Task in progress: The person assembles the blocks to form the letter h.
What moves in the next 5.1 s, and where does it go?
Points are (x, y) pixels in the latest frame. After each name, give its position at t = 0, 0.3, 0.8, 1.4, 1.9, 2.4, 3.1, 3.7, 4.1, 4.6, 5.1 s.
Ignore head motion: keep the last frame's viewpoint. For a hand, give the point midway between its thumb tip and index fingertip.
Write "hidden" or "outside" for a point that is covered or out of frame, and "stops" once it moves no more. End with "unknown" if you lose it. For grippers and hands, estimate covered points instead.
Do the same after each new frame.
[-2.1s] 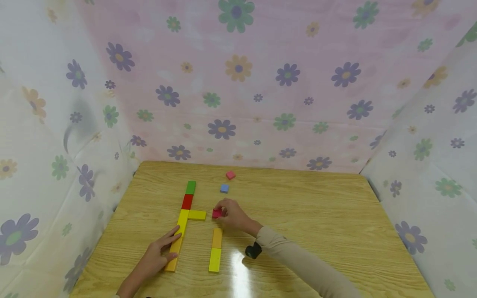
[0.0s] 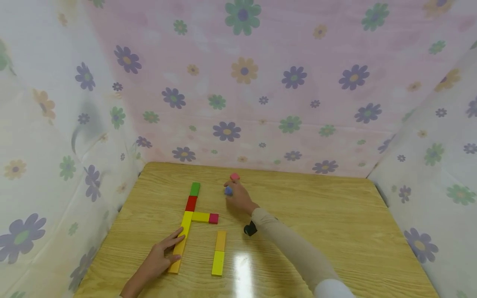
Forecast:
light blue square block: (229, 191) (230, 192) (230, 197) (230, 203) (229, 210) (225, 217) stops
right hand: (230, 192) (232, 193) (233, 197) (232, 205) (231, 212) (227, 220) (225, 222) (230, 207) (233, 193) (236, 175) (236, 180)

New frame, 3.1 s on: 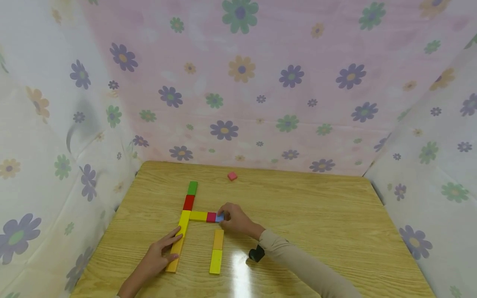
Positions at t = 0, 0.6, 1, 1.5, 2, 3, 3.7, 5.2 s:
pink square block: (233, 176) (233, 176) (233, 176) (232, 175) (231, 178) (229, 197) (224, 217) (220, 225)
right hand: (223, 221) (227, 206) (230, 192) (233, 174) (234, 179) (230, 199) (225, 220) (218, 257)

